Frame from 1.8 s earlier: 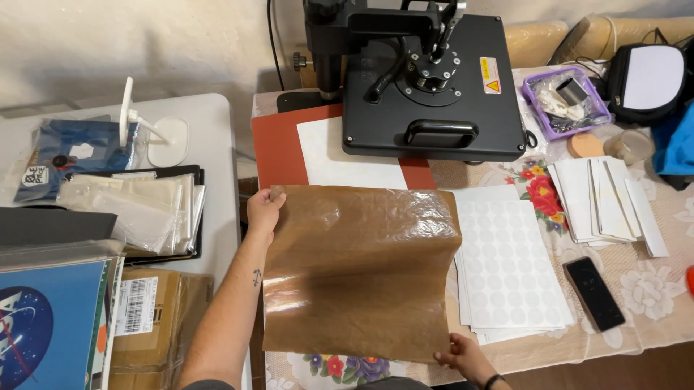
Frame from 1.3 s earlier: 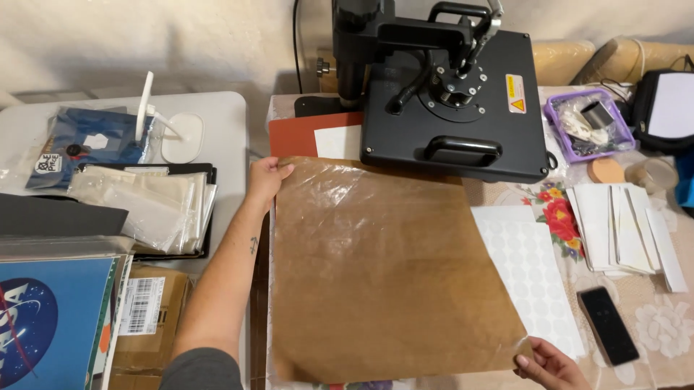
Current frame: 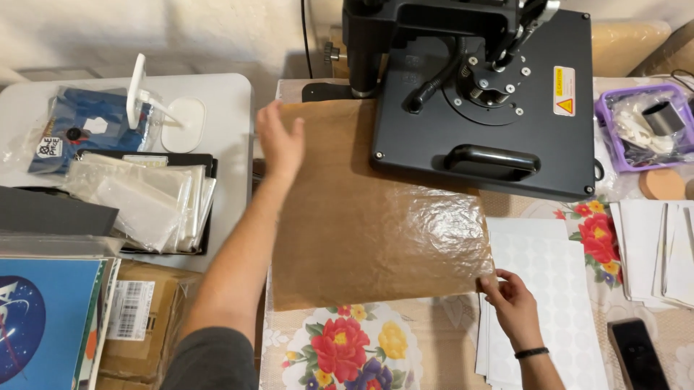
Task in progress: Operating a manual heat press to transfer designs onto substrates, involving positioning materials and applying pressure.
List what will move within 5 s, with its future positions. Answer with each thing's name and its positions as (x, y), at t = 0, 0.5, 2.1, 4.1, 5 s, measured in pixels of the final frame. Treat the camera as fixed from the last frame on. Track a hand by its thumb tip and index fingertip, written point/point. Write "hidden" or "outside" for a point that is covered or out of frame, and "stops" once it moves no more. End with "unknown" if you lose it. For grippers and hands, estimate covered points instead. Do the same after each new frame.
black heat press swing head with lever: (486, 95) (482, 94) (376, 187) (385, 185) (379, 195)
left hand: (297, 120)/(281, 102) (515, 186)/(509, 143) (285, 210)/(288, 198) (279, 197)/(263, 152) (280, 202)/(267, 157)
right hand: (484, 280)/(490, 274) (474, 281)/(483, 267) (489, 232)/(517, 195) unknown

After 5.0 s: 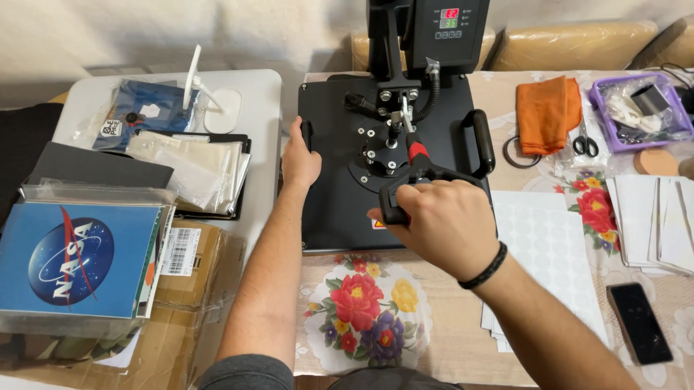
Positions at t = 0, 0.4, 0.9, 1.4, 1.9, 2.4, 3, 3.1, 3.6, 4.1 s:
black heat press swing head with lever: (390, 157) (386, 160) (405, 162) (405, 160) (403, 163) (413, 164) (406, 169) (405, 171) (408, 174) (414, 174)
left hand: (307, 158)/(297, 121) (317, 142)/(300, 123) (435, 170)/(405, 151) (428, 177)/(405, 184) (436, 175)/(400, 186) (435, 168)/(398, 181) (434, 165)/(400, 183) stops
right hand: (382, 219)/(415, 220) (388, 242)/(417, 224) (383, 226)/(411, 218) (391, 219)/(397, 228) (384, 218)/(392, 224) (388, 241)/(401, 214) (421, 193)/(412, 182) (421, 194)/(412, 182) (425, 194)/(428, 166) (428, 197)/(422, 169)

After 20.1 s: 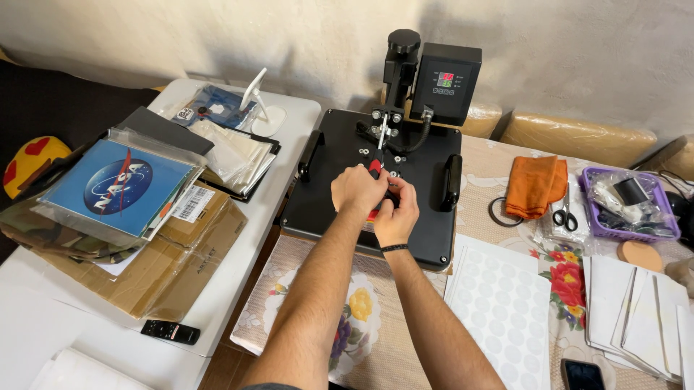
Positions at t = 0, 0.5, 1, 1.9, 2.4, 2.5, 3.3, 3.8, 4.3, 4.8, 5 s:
black heat press swing head with lever: (374, 180) (374, 181) (374, 179) (378, 176) (376, 174) (378, 176) (390, 177) (387, 175) (381, 174) (384, 177) (390, 177)
left hand: (386, 173)/(369, 186) (386, 173)/(368, 186) (385, 171)/(367, 183) (381, 176)/(365, 188) (380, 175)/(365, 185) (381, 175)/(366, 185) (374, 167)/(352, 180) (356, 167)/(337, 189) (347, 168)/(329, 191) (351, 170)/(336, 192) (358, 170)/(343, 192)
right hand: (391, 202)/(390, 182) (391, 202)/(389, 182) (389, 205)/(395, 183) (388, 204)/(388, 186) (387, 203)/(391, 185) (387, 214)/(402, 198) outside outside outside outside outside

